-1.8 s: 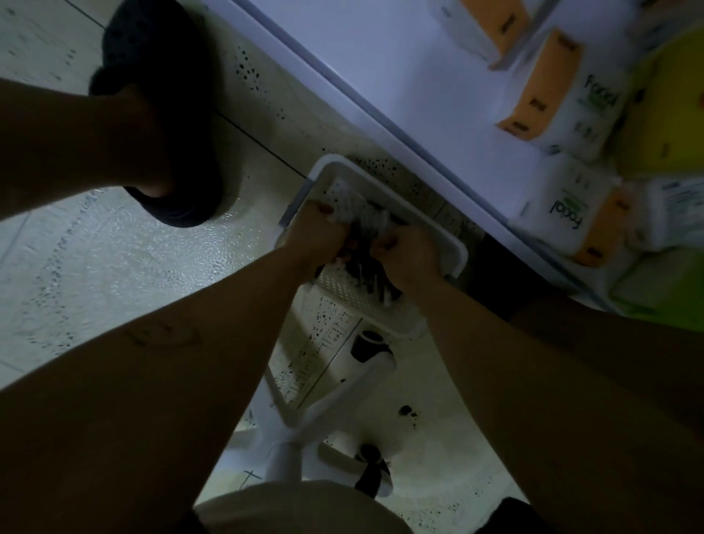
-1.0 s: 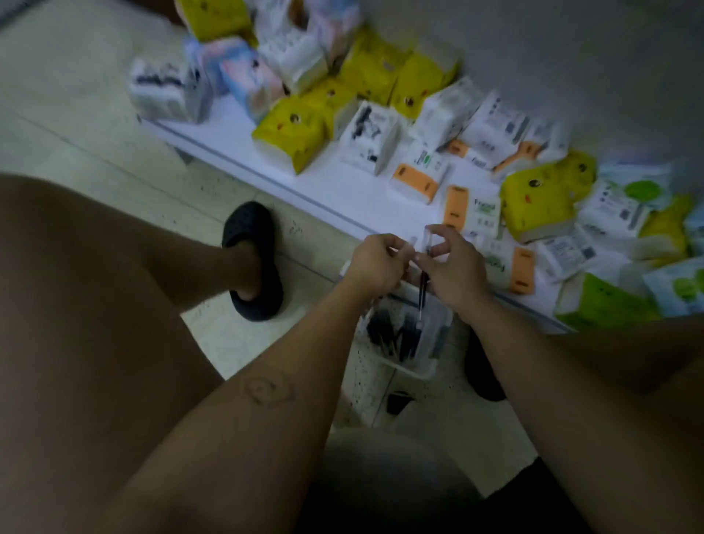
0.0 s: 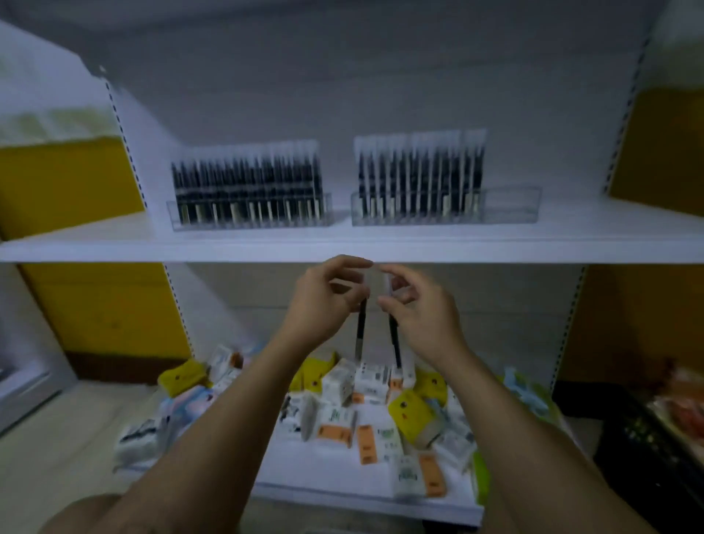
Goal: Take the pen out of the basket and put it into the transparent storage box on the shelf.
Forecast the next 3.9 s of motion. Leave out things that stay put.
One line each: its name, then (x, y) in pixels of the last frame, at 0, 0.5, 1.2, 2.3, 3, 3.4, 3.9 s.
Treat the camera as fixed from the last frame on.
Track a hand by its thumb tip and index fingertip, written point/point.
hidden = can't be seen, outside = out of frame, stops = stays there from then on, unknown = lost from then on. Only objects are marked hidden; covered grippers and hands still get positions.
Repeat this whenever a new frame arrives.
black pen with translucent cap: (362, 319) (445, 193) (479, 136) (469, 172) hidden hidden hidden
black pen with translucent cap: (394, 328) (472, 206) (503, 138) (480, 169) (481, 160) hidden hidden
left hand: (367, 287)/(373, 267) (457, 149)/(464, 120) (490, 98)/(491, 78) (475, 135)/(474, 124) (443, 144)/(445, 118) (361, 222)/(356, 192) (304, 378)/(296, 350)
right hand: (376, 296)/(377, 264) (463, 168)/(466, 135) (506, 100)/(519, 80) (484, 160)/(475, 118) (458, 174)/(475, 109) (374, 231)/(380, 177) (320, 384)/(322, 350)

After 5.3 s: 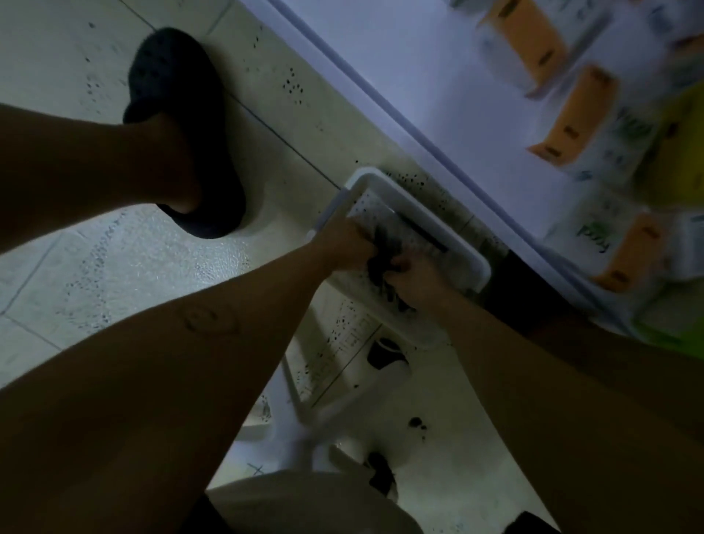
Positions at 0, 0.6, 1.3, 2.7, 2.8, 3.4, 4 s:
left hand: (378, 247)/(373, 245) (400, 242)/(390, 243) (385, 234)/(379, 225) unknown
right hand: (384, 274)/(389, 269) (401, 259)/(399, 262) (405, 265)/(411, 255) unknown

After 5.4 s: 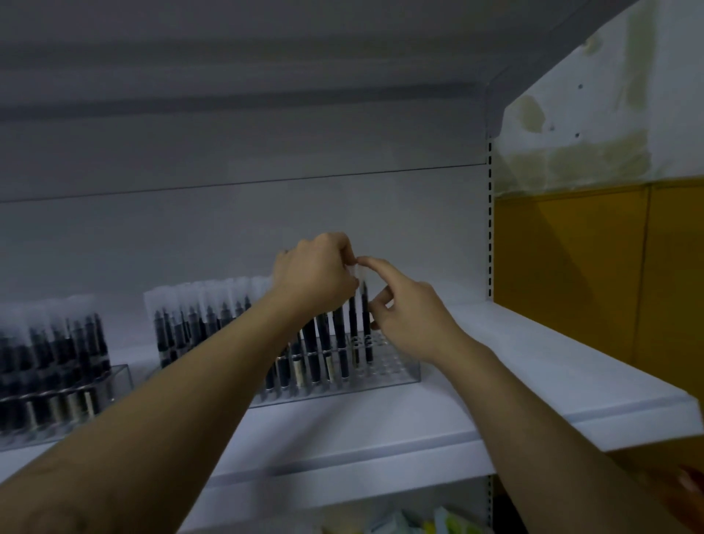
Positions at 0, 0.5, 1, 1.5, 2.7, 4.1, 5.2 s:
left hand: (357, 271)/(353, 262) (355, 269)/(348, 231) (194, 444)/(199, 363) outside outside outside outside
right hand: (375, 299)/(354, 253) (362, 315)/(366, 250) (197, 433)/(197, 353) outside outside outside outside

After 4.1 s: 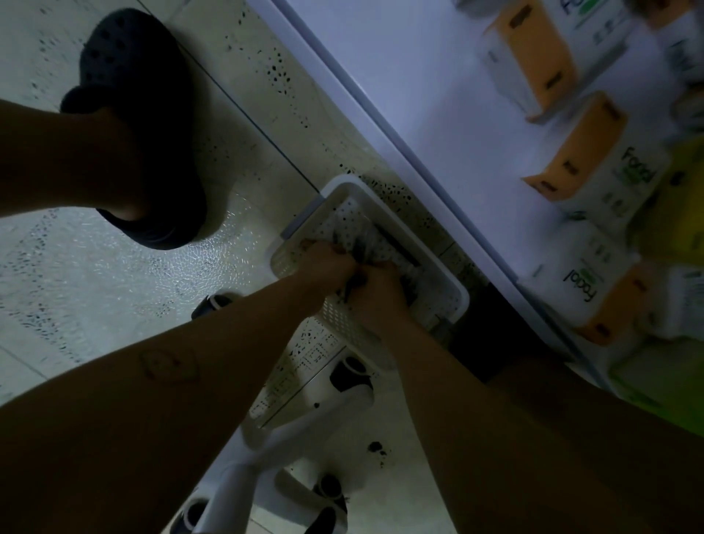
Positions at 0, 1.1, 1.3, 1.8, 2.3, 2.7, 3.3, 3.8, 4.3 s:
black pen with translucent cap: hidden (409, 362) (481, 379) hidden hidden hidden hidden hidden hidden
left hand: (357, 274)/(354, 273) (413, 242)/(432, 236) (561, 297)/(589, 242) unknown
right hand: (345, 285)/(345, 292) (430, 294)/(438, 249) (526, 314)/(619, 256) unknown

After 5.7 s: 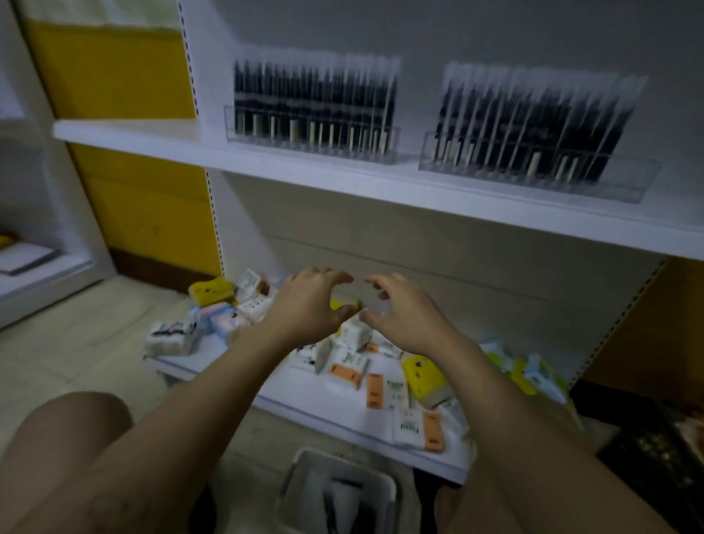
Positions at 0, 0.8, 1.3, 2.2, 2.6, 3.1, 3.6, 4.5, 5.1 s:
black pen with translucent cap: hidden hidden hidden hidden hidden hidden (286, 514) (333, 350) (477, 231)
black pen with translucent cap: hidden hidden hidden hidden hidden hidden hidden (360, 360) (505, 237)
left hand: (358, 305)/(352, 274) (327, 444)/(317, 435) (326, 494)/(321, 499) (323, 498)/(321, 503) (325, 491)/(321, 490) (313, 483)/(312, 478) (314, 452)/(313, 466) (341, 318)/(342, 306) (493, 194)/(507, 171)
right hand: (358, 310)/(364, 274) (343, 457)/(344, 466) (345, 500)/(343, 504) (323, 528)/(330, 503) (324, 497)/(328, 484) (335, 504)/(340, 502) (324, 496)/(327, 480) (358, 335)/(357, 315) (515, 197)/(533, 171)

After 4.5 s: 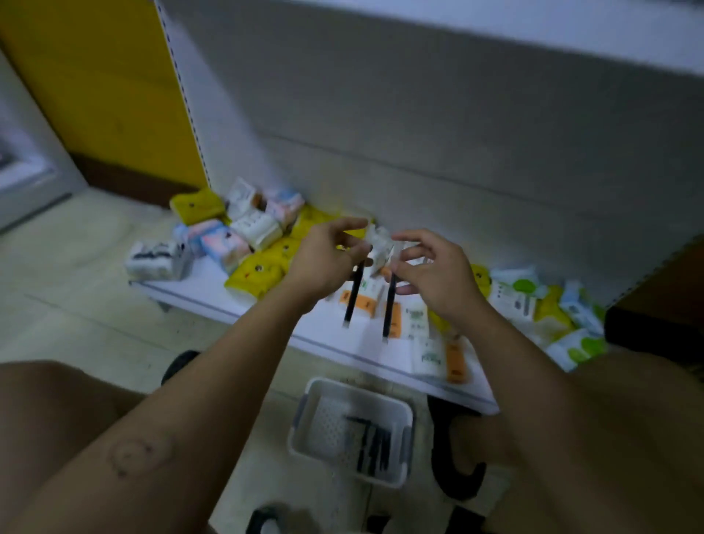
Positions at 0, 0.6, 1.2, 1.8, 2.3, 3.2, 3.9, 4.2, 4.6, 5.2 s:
black pen with translucent cap: (356, 284) (698, 71) outside outside outside hidden hidden hidden hidden hidden
black pen with translucent cap: (391, 296) outside outside outside outside outside hidden hidden hidden hidden
left hand: (367, 243)/(368, 227) outside unknown
right hand: (391, 265)/(389, 239) outside unknown

